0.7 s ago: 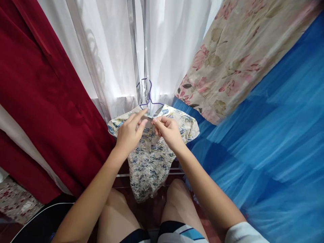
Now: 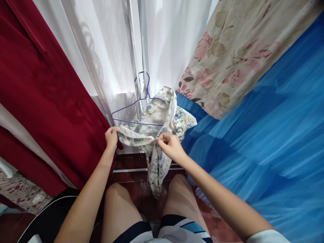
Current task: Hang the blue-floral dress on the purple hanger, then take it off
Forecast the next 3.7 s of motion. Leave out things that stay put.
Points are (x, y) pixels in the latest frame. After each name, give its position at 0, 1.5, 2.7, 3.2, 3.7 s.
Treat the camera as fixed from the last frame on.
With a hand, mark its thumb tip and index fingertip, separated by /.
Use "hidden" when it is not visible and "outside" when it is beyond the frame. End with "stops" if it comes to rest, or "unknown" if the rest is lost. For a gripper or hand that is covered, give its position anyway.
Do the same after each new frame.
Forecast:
white dress with blue flowers: (161, 138) (167, 178) (154, 138) (150, 144) (146, 149)
right hand: (158, 140)/(161, 145) (181, 159)/(177, 154) unknown

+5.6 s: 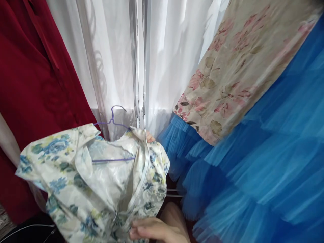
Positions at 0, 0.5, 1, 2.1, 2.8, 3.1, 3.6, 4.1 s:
white dress with blue flowers: hidden hidden (123, 182) (129, 170) (131, 174) (136, 163) (140, 163) (142, 214)

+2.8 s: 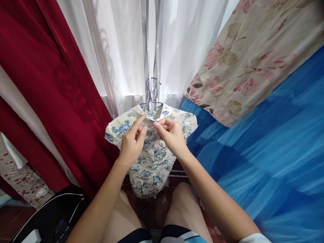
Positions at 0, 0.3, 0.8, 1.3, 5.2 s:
white dress with blue flowers: (151, 150) (155, 141) (155, 144) (162, 183) (129, 177)
purple wire hanger: (151, 108) (151, 108) (151, 108) (151, 108) (158, 143)
left hand: (146, 131)/(147, 121) (149, 118)/(150, 119) (109, 127)/(113, 132) (166, 154)/(168, 153) unknown
right hand: (153, 122)/(158, 129) (153, 124)/(157, 130) (154, 151)/(160, 155) (156, 171)/(151, 167) (174, 178)/(176, 154)

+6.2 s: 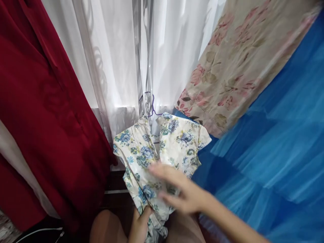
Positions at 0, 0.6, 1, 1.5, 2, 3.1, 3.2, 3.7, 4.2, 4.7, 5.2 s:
white dress with blue flowers: (157, 159) (149, 167) (153, 165) (152, 160) (151, 162) (169, 168) (174, 172) (160, 211) (168, 227) (156, 191) (156, 178)
left hand: (151, 205)/(148, 196) (144, 213)/(141, 203) (153, 218)/(147, 207) (161, 211)/(166, 218) (158, 185)/(160, 183) (157, 170)/(157, 174) (162, 168)/(163, 172) (164, 178)/(167, 179) (150, 221)/(139, 231) (119, 177)/(115, 179) (119, 172)/(123, 170)
right hand: (166, 192)/(154, 170) (160, 195)/(165, 206) (162, 201)/(169, 214) (162, 165)/(164, 176) (159, 136)/(159, 143) (185, 175)/(186, 184) (186, 178)/(188, 187) (168, 181)/(151, 193) outside/(192, 242) (194, 171)/(181, 164) (188, 149)/(185, 135)

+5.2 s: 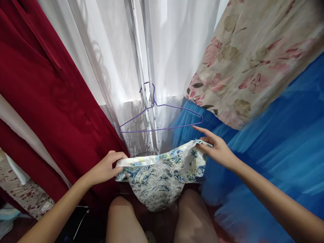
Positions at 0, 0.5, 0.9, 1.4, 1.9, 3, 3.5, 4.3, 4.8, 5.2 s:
white dress with blue flowers: (159, 174) (156, 158) (159, 154) (157, 157) (156, 160) hidden hidden (146, 165) (145, 159) (148, 157)
purple wire hanger: (158, 117) (158, 117) (160, 114) (156, 115) (152, 115) hidden hidden (139, 121) stops
left hand: (122, 166)/(127, 164) (117, 132)/(121, 130) (122, 130)/(126, 129) unknown
right hand: (197, 144)/(194, 128) (175, 133)/(174, 133) (192, 123)/(195, 112) unknown

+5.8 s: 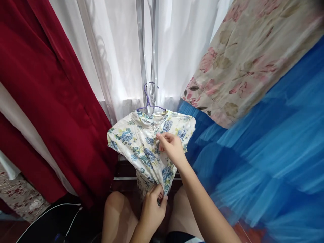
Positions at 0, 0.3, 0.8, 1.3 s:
white dress with blue flowers: (151, 148) (152, 150) (157, 152) (154, 140)
left hand: (163, 198)/(164, 200) (165, 197)/(166, 199) (153, 123)/(154, 125) (99, 126)/(102, 130)
right hand: (156, 135)/(157, 143) (153, 127)/(155, 133) (155, 130)/(158, 134) (158, 161)/(160, 164)

